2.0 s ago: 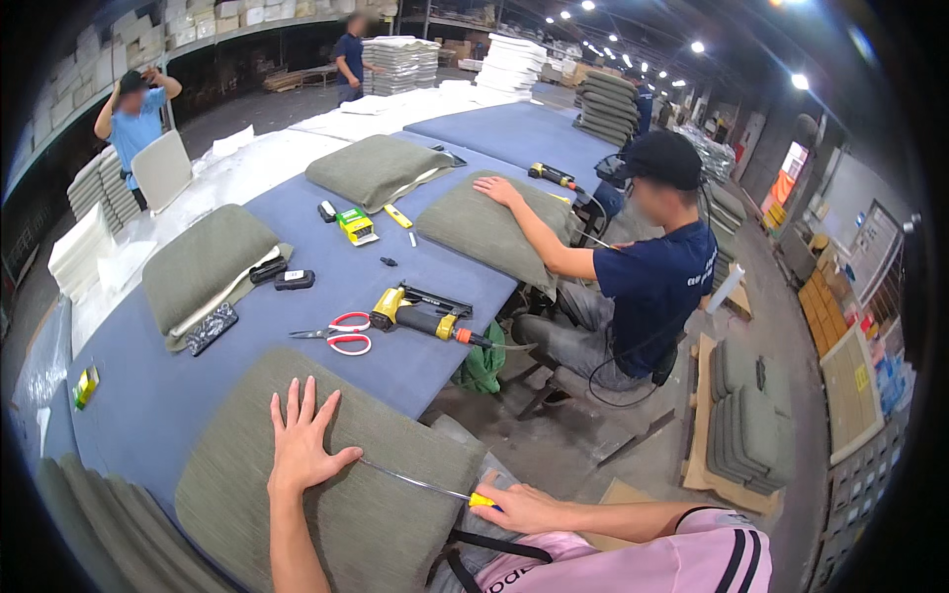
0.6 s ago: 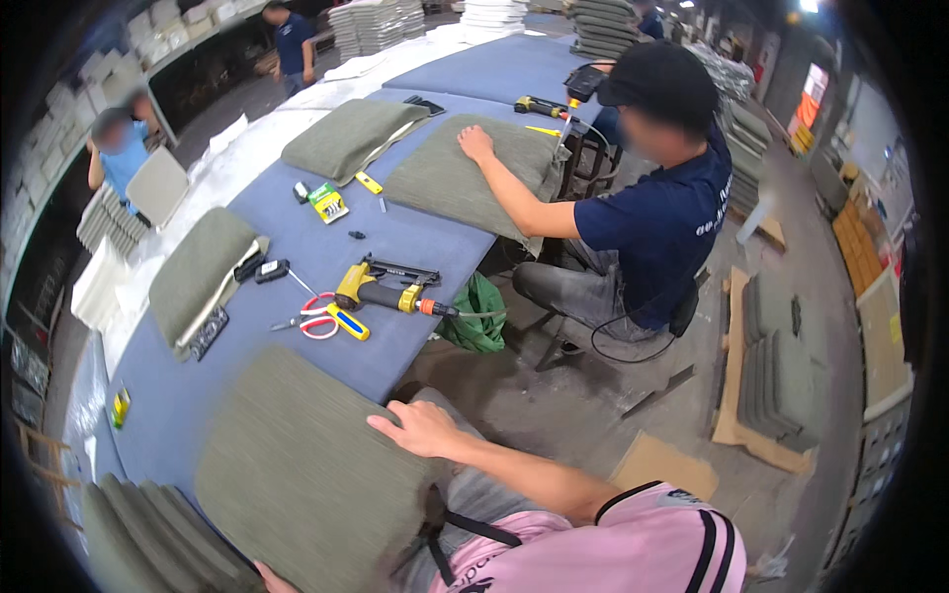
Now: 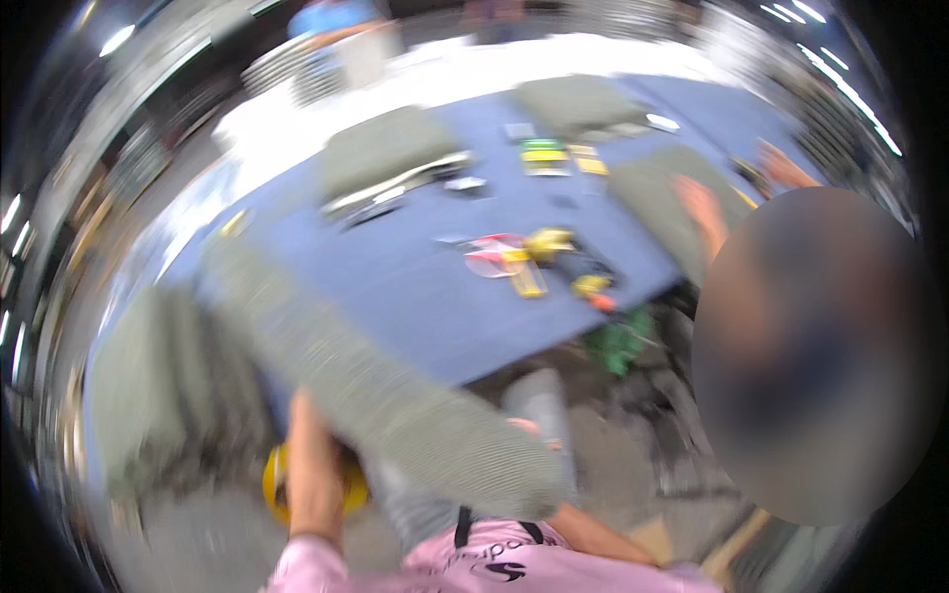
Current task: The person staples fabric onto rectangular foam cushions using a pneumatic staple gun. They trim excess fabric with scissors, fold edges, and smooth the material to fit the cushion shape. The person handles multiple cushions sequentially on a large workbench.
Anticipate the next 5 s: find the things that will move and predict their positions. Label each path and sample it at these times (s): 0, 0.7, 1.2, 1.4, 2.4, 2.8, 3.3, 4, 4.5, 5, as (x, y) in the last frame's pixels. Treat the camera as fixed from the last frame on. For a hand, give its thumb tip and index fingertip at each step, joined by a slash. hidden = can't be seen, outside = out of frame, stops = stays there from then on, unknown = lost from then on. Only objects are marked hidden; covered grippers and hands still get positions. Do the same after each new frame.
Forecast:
green fabric-covered cushion: (378, 393) (453, 339) (420, 361) (423, 359) (407, 354) (328, 273) (359, 282) (354, 291) (364, 268) (325, 253)
yellow pneumatic staple gun: (571, 264) (571, 264) (571, 264) (571, 264) (571, 264) (571, 264) (540, 264) (369, 326) (293, 303) (524, 272)
left hand: (290, 291)/(308, 281) (293, 371)/(314, 365) (348, 483)/(332, 469) (352, 488)/(367, 494) (222, 529)/(269, 532) (267, 178)/(269, 183) (292, 225)/(289, 195) (290, 260)/(291, 187) (279, 267)/(300, 195) (232, 270)/(214, 207)
right hand: (486, 466)/(496, 436) (554, 397)/(572, 374) (550, 372)/(553, 350) (562, 380)/(559, 377) (390, 335)/(389, 337) (265, 208)/(290, 244) (519, 264)/(525, 232) (397, 348)/(394, 306) (324, 347)/(329, 298) (525, 285)/(535, 253)

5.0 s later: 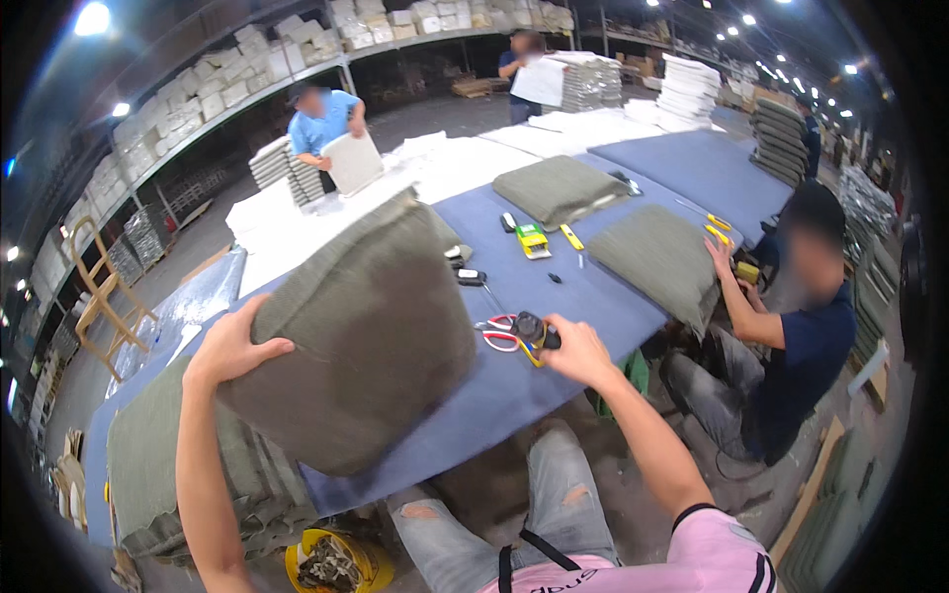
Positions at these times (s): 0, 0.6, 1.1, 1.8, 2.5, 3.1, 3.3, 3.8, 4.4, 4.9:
green fabric-covered cushion: (356, 338) (386, 359) (429, 440) (439, 442) stops
yellow pneumatic staple gun: (537, 335) (580, 354) (584, 355) (576, 350) (481, 380) (488, 373) (500, 354) (495, 352) hidden hidden
left hand: (289, 343)/(267, 289) (330, 404)/(283, 344) (413, 545)/(410, 494) (432, 489)/(428, 445) (463, 363)/(458, 341) (450, 360)/(452, 357) (442, 345)/(449, 351) (442, 345)/(444, 351) (430, 348)/(434, 356) (428, 354)/(430, 360)
right hand: (537, 349)/(542, 322) (599, 361)/(606, 338) (622, 373)/(635, 386) (588, 419)/(589, 439) (579, 332)/(581, 346) (533, 267)/(547, 249) (519, 266)/(535, 251) stops

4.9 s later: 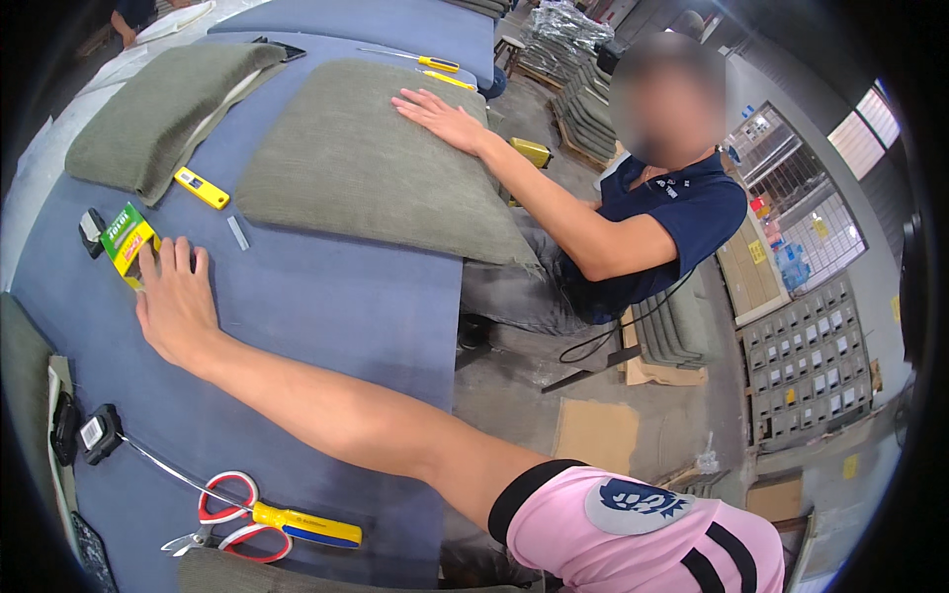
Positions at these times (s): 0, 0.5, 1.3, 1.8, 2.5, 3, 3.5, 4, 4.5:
right hand: (141, 297)/(156, 247) (153, 277)/(164, 242) (155, 269)/(165, 246) (161, 282)/(173, 242) (173, 257)/(167, 238) (168, 269)/(149, 250) (163, 275)/(159, 245) (150, 286)/(150, 264) (170, 260)/(173, 243)

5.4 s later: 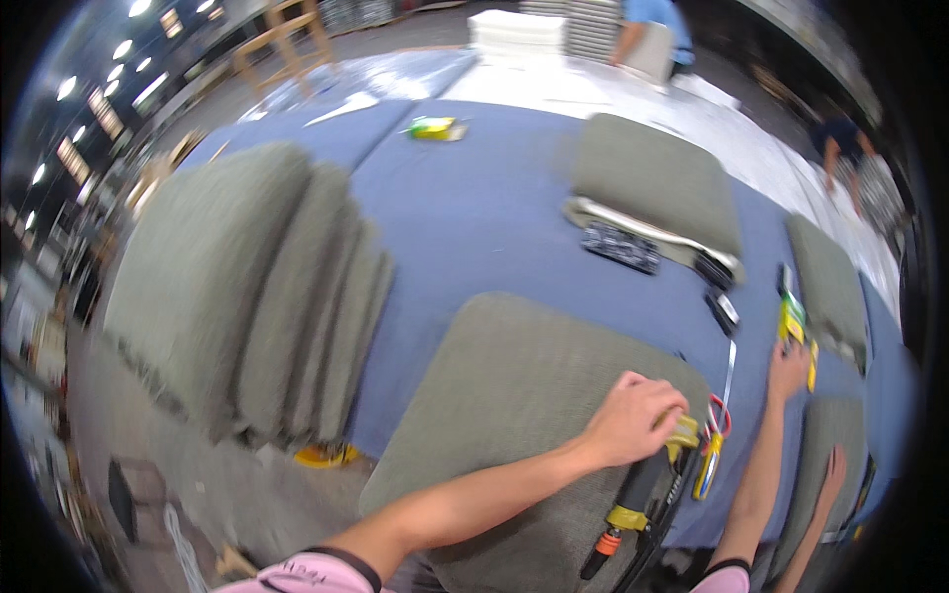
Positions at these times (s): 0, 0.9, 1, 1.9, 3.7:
yellow pneumatic staple gun: (652, 477) (660, 476) (657, 472) (627, 492) (624, 490)
silver strip of staples: hidden (803, 385) (803, 412) (698, 560) hidden
left hand: (675, 413)/(678, 410) (686, 417)/(685, 410) (684, 418)/(684, 410) (673, 446)/(655, 436) (678, 407)/(668, 439)
right hand: (784, 343)/(796, 341) (814, 399)/(817, 402) (794, 425)/(800, 425) (685, 583)/(688, 576) unknown

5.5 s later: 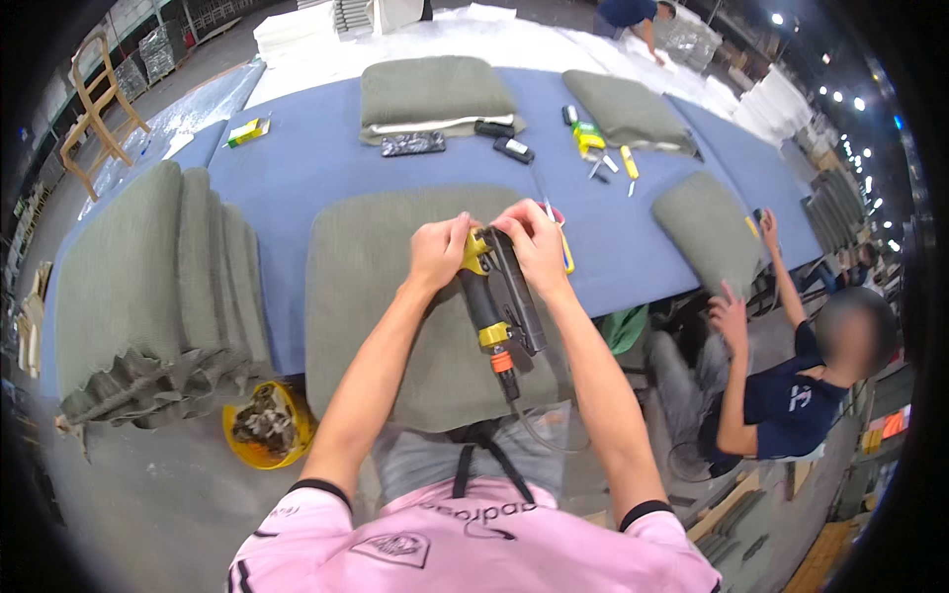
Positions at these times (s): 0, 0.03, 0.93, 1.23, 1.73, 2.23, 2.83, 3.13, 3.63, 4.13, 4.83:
green fabric-covered cushion: (423, 308) (423, 308) (432, 306) (423, 317) (446, 326) (449, 324) (399, 162) (413, 152) (409, 171) (421, 185) (406, 208)
yellow pneumatic staple gun: (492, 296) (499, 292) (612, 246) (612, 246) (612, 246) (612, 246) (612, 246) (612, 246) (615, 244) (646, 235) (503, 248)
left hand: (464, 227)/(468, 236) (457, 233)/(459, 233) (327, 398)/(332, 424) (307, 414)/(311, 405) (355, 437)/(366, 454) (345, 444)/(356, 447) (427, 35)/(406, 45) (440, 83)/(429, 90) (443, 100)/(443, 78) (451, 142)/(456, 93) (428, 166)/(468, 107)
right hand: (496, 228)/(500, 230) (517, 221)/(518, 225) (529, 254)/(530, 245) (607, 335)/(607, 325) (595, 363)/(579, 372) (477, 412)/(475, 402) (420, 87)/(418, 150) (418, 105)/(422, 153) (585, 260)/(608, 231) (637, 251)/(648, 224) (449, 281)/(469, 247)

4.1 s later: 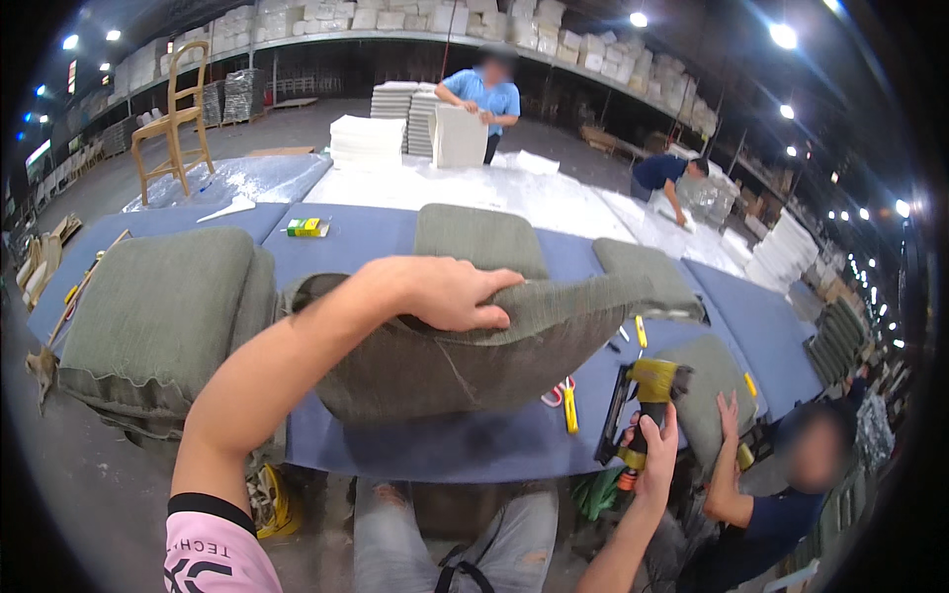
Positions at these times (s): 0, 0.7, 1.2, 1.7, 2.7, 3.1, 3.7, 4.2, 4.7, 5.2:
green fabric-covered cushion: (467, 348) (449, 365) (436, 317) (417, 398) (479, 431) (476, 423) stops
yellow pneumatic staple gun: (642, 408) (529, 415) (599, 402) (615, 415) stops
red and white scissors: (556, 393) (556, 393) (556, 393) (544, 376) (563, 562) (468, 520) (451, 499) (445, 498) (437, 538) (436, 536)
left hand: (505, 326)/(513, 280) (484, 342)/(522, 298) (357, 274)/(346, 220) (334, 418)/(299, 343) (421, 519)/(424, 515) (399, 479)/(382, 467) (395, 473)/(390, 470) (393, 476)/(388, 473) (373, 478)/(371, 470) (382, 480)/(372, 487)
right hand: (633, 421)/(646, 398) (480, 434)/(501, 410) (586, 419)/(599, 408) (547, 388)/(557, 378) (552, 569)/(551, 561) (460, 542)/(483, 528) (436, 508)/(475, 509) (435, 510)/(472, 507) (423, 545)/(437, 559) (419, 542)/(435, 556)

